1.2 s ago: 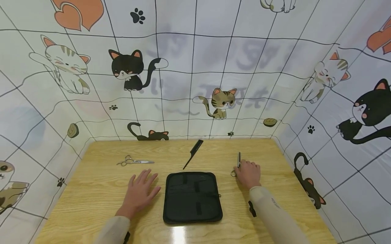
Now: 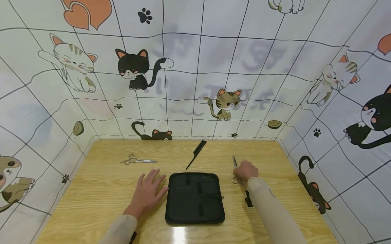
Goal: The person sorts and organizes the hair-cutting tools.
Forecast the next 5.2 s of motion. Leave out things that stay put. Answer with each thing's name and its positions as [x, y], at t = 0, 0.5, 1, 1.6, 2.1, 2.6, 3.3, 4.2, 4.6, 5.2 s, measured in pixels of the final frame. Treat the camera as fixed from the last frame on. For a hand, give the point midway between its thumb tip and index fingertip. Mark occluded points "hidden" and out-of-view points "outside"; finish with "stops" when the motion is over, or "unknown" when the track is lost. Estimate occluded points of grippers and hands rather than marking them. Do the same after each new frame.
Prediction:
silver thinning scissors: [236, 171] [233, 174] [222, 168] [208, 167] [200, 169] [198, 170] [195, 174] [175, 176] [171, 177] [169, 181]
right hand: [241, 175] [238, 174] [225, 170] [210, 167] [201, 170] [200, 171] [199, 176] [213, 182] [216, 186] [216, 189]

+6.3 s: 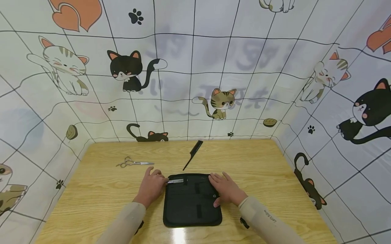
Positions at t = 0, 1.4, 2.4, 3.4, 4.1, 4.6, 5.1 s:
silver thinning scissors: [169, 182] [173, 181] [177, 181] [180, 180] stops
left hand: [169, 183] [173, 182] [177, 182] [181, 181] [176, 180] stops

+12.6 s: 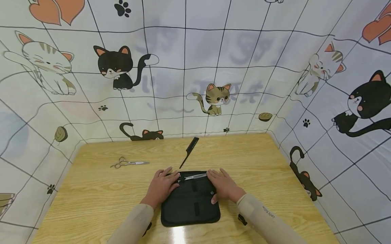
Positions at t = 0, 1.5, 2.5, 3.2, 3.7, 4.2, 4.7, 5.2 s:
silver pointed cutting scissors: [130, 163] [130, 163] [130, 163] [130, 163] [132, 163] [135, 169] [138, 170] [142, 162]
left hand: [182, 180] [168, 177] [152, 175] [136, 169] [133, 168] [135, 170] [136, 171] [145, 164]
right hand: [211, 187] [216, 175] [221, 170] [220, 170] [219, 171] [220, 172] [220, 172] [215, 171]

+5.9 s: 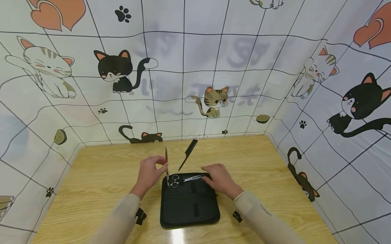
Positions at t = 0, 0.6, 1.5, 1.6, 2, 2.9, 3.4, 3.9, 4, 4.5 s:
silver pointed cutting scissors: [167, 166] [184, 170] [189, 170] [189, 170] [190, 171] [201, 173] [208, 176] [212, 180] [213, 181] [215, 183]
left hand: [170, 163] [186, 167] [192, 168] [192, 169] [192, 169] [174, 175] [165, 185] [165, 190] stops
right hand: [204, 174] [194, 173] [192, 175] [192, 175] [192, 176] [204, 176] [211, 179] [216, 183] [217, 183] [220, 185]

